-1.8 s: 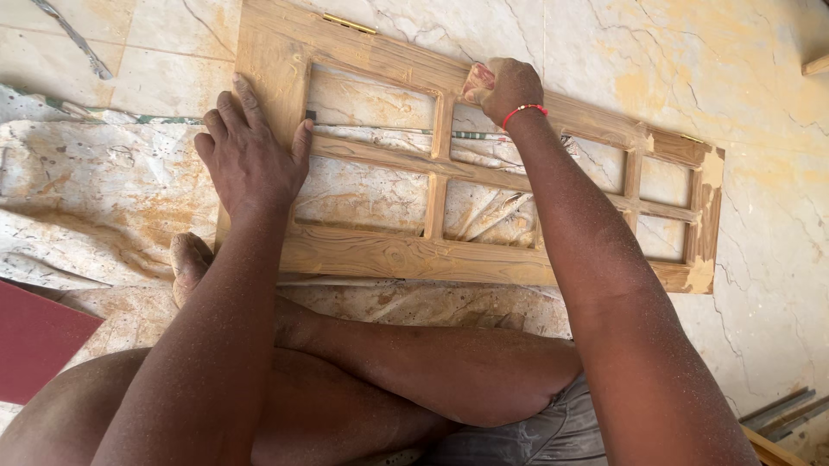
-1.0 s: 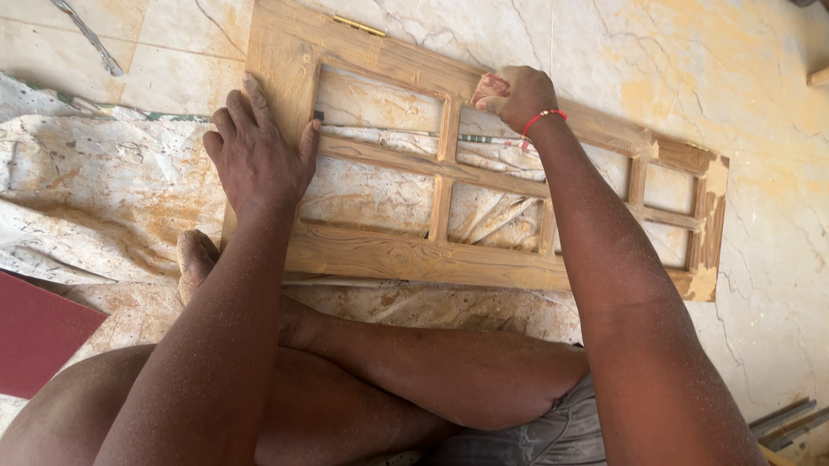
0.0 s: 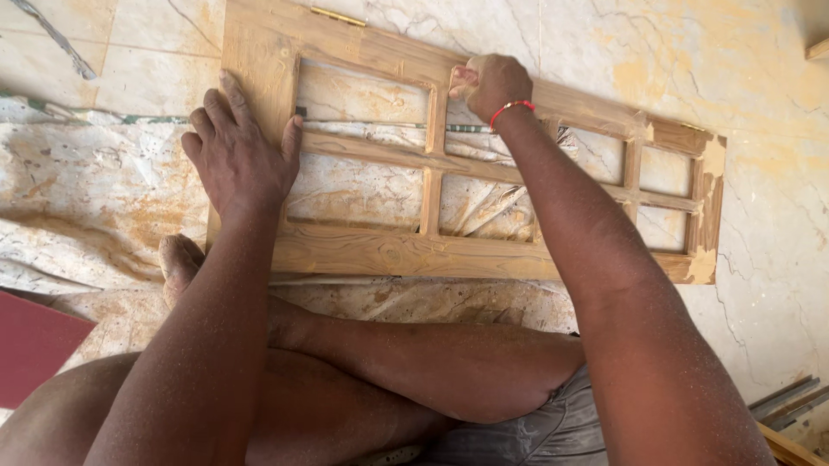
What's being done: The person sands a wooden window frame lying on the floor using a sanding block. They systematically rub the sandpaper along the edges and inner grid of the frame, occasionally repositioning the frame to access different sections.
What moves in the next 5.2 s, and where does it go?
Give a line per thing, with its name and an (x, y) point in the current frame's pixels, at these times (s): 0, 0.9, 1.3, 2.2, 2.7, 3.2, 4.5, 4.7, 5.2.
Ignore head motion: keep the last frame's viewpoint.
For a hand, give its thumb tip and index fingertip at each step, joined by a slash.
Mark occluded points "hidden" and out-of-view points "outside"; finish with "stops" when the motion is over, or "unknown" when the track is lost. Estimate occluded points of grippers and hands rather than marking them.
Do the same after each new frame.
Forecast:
small folded sandpaper piece: (461, 82) (549, 100) (543, 97) (554, 107) (550, 111) (558, 132) (558, 154) (562, 119) (522, 112)
right hand: (449, 88)/(470, 88) (553, 111)/(556, 99) (556, 111)/(558, 114) (556, 94)/(557, 96) (558, 117)/(571, 123) (564, 164)/(580, 159) (544, 157)/(570, 153) (559, 133)/(583, 142) (510, 106)/(513, 105)

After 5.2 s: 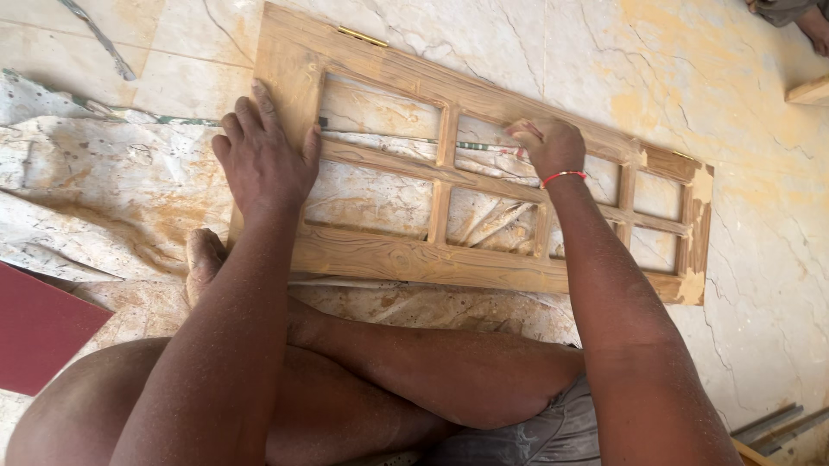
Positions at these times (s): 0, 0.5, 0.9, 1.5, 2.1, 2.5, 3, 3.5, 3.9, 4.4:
wooden eight-pane window frame: (545, 195) (540, 192) (542, 196) (536, 196) (526, 204) (530, 195) (534, 196) (529, 198) (535, 207) (534, 197)
small folded sandpaper piece: (521, 132) (471, 113) (469, 118) (429, 96) (423, 91) (383, 78) (344, 66) (439, 91) (346, 66) (377, 64)
right hand: (509, 126)/(512, 125) (462, 114)/(480, 112) (471, 113)/(482, 107) (450, 105)/(454, 106) (424, 87)/(426, 90) (400, 85)/(409, 84) (364, 84)/(379, 76) (418, 107)/(426, 95) (363, 73)/(376, 59) (376, 81)/(388, 74)

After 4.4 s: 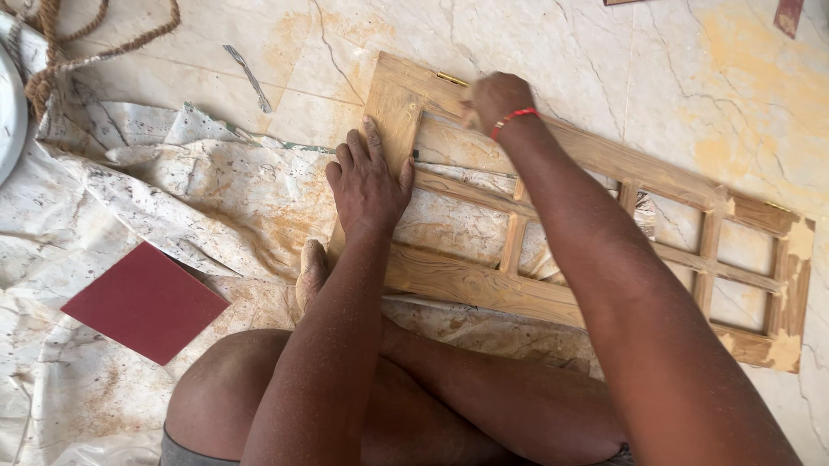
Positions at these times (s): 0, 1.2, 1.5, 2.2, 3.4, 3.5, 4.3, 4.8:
wooden eight-pane window frame: (622, 241) (629, 259) (626, 260) (619, 262) (618, 263) (619, 263) (612, 258) (613, 252)
small folded sandpaper piece: (469, 110) (422, 130) (421, 123) (411, 156) hidden hidden (426, 188) (422, 181)
left hand: (410, 160)/(363, 118) (394, 150)/(365, 121) (392, 153)/(365, 124) (384, 149)/(361, 124) (380, 141)/(355, 115) (379, 141)/(354, 113) (387, 182)/(361, 127) (383, 169)/(357, 132)
right hand: (467, 125)/(478, 119) (433, 159)/(423, 138) (414, 162)/(413, 129) (414, 162)/(415, 149) (431, 201)/(432, 170) (438, 201)/(437, 173) (417, 193)/(427, 188) (411, 185)/(426, 195)

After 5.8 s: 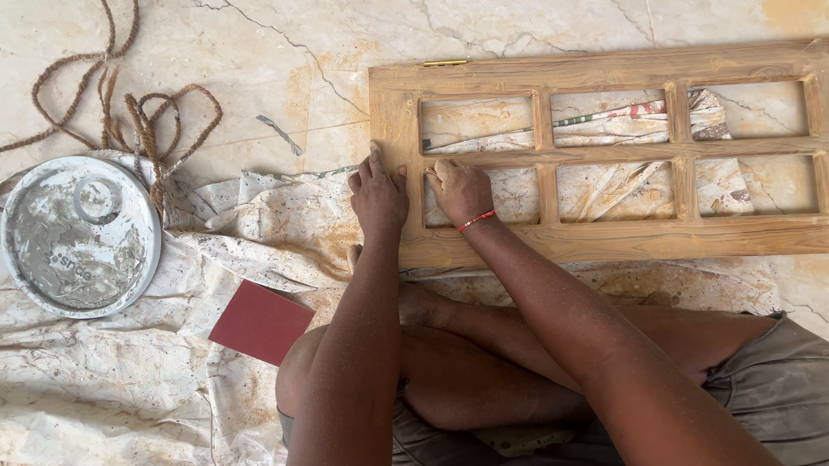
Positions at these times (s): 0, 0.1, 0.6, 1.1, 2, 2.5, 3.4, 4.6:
wooden eight-pane window frame: (681, 150) (675, 153) (685, 159) (669, 162) (683, 163) (682, 152) (685, 164) (700, 175)
small folded sandpaper piece: (431, 173) (429, 176) (473, 164) (505, 160) (524, 163) (474, 226) hidden hidden
left hand: (401, 172)/(371, 153) (401, 173)/(369, 156) (405, 173)/(373, 150) (403, 174)/(373, 155) (407, 176)/(375, 156) (405, 172)/(372, 152) (398, 162)/(363, 137) (371, 169)/(378, 159)
right hand: (431, 172)/(448, 177) (431, 174)/(448, 176) (461, 170)/(473, 169) (527, 164)/(526, 169) (513, 188)/(536, 175) (475, 238)/(463, 222) (507, 272)/(483, 248) (447, 281)/(416, 266)

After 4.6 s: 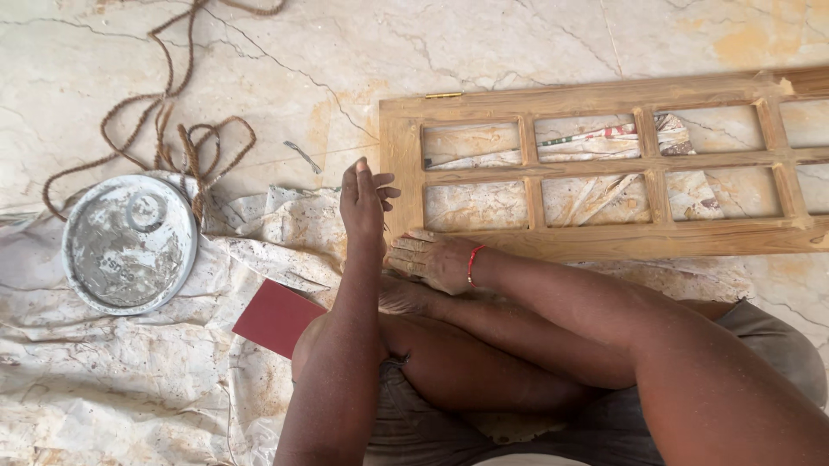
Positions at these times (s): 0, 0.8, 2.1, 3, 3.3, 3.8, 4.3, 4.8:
wooden eight-pane window frame: (652, 164) (652, 164) (642, 122) (485, 152) (482, 151) (505, 143) (485, 161) (485, 161)
small folded sandpaper piece: hidden (690, 111) (645, 132) (500, 155) (499, 154) (527, 115) outside hidden
left hand: (360, 165)/(369, 160) (356, 176)/(374, 177) (491, 239)/(481, 191) (361, 237)/(363, 203) (359, 241)/(364, 208) (427, 197)/(415, 176) (516, 261)/(508, 257) (508, 280)/(492, 284)
right hand: (435, 271)/(407, 258) (718, 127)/(734, 88) (638, 126)/(660, 124) (495, 151)/(512, 140) (492, 151)/(507, 140) (520, 115)/(519, 103) outside (738, 391)/(738, 394)

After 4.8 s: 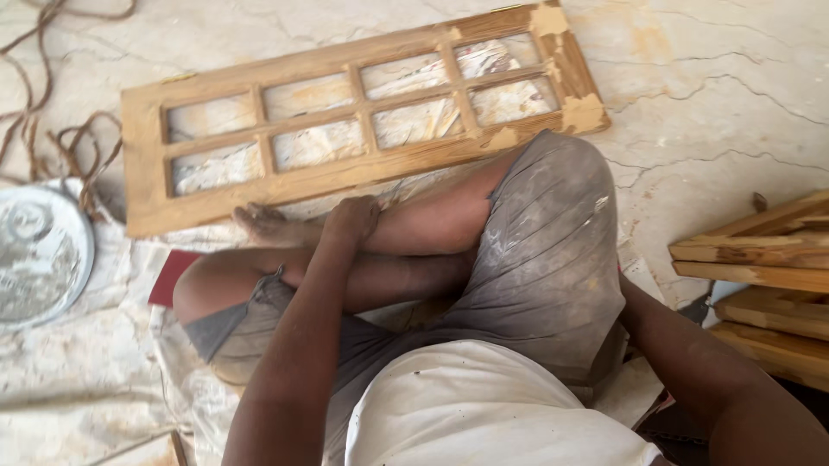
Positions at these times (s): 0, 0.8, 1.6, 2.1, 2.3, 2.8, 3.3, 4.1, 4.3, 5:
wooden eight-pane window frame: (363, 110) (363, 110) (337, 125) (342, 123) (343, 122) (343, 121) (345, 125) (342, 124) (332, 130) (342, 127)
small folded sandpaper piece: hidden hidden (416, 129) (375, 163) (425, 146) hidden hidden hidden hidden hidden
left hand: (380, 201)/(371, 212) (399, 211)/(400, 212) (335, 207)/(326, 178) (340, 207)/(330, 178) (339, 207)/(333, 178) (314, 147)/(312, 131) (294, 126)/(298, 117) (283, 131)/(288, 122) (287, 131)/(293, 124) (306, 142)/(310, 138)
right hand: (571, 265)/(573, 270) (631, 165)/(632, 168) (417, 137)/(409, 132) (392, 178)/(390, 168) (422, 172)/(413, 155) (395, 205)/(397, 169) (332, 218)/(316, 185) (384, 205)/(361, 173) (440, 195)/(441, 152) (414, 219)/(436, 189)

